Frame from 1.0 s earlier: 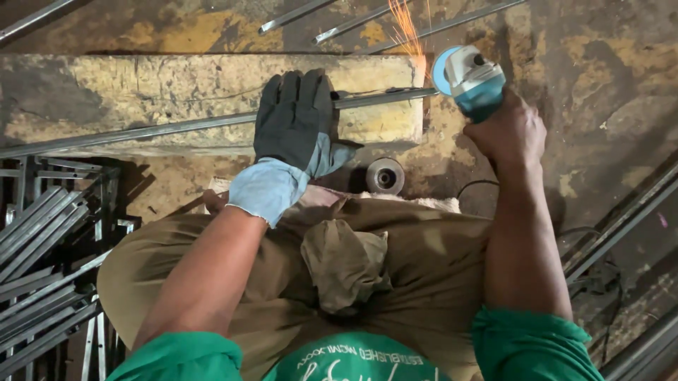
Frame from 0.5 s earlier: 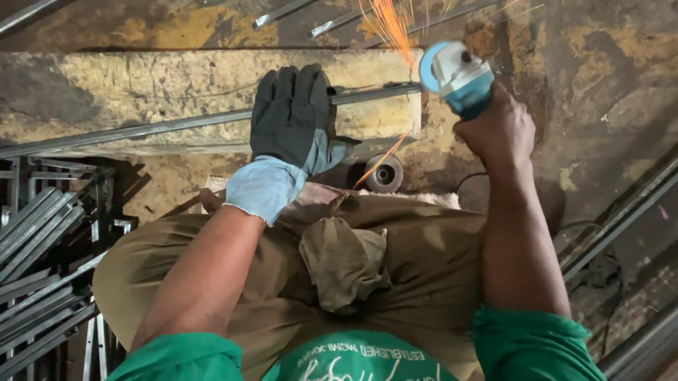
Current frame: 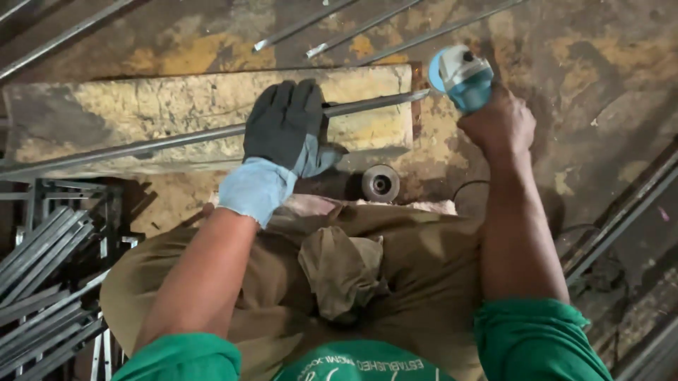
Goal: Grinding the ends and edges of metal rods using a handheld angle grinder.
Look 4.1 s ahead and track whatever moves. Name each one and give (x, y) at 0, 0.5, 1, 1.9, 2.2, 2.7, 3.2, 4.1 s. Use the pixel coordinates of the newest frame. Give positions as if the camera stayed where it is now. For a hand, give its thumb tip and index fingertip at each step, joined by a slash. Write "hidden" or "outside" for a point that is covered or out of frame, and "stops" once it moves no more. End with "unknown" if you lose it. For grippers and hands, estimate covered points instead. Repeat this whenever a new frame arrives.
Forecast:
blue and silver angle grinder: (467, 83) (486, 91) (478, 88) (472, 91) (482, 100) (477, 66) (471, 63) (487, 81)
long square metal rod: (216, 133) (213, 121) (217, 114) (215, 117) (224, 111) (224, 104) (224, 103) (220, 109)
left hand: (332, 139)/(314, 81) (291, 83)/(291, 54) (273, 72)/(268, 48) (293, 79)/(294, 56) (321, 110)/(302, 51) (334, 110)/(306, 37) (333, 107)/(307, 37) (318, 108)/(308, 50)
right hand: (468, 122)/(487, 93) (478, 135)/(505, 104) (472, 131)/(498, 103) (468, 134)/(498, 104) (478, 144)/(503, 114) (474, 110)/(498, 80) (468, 107)/(495, 69) (475, 122)/(504, 94)

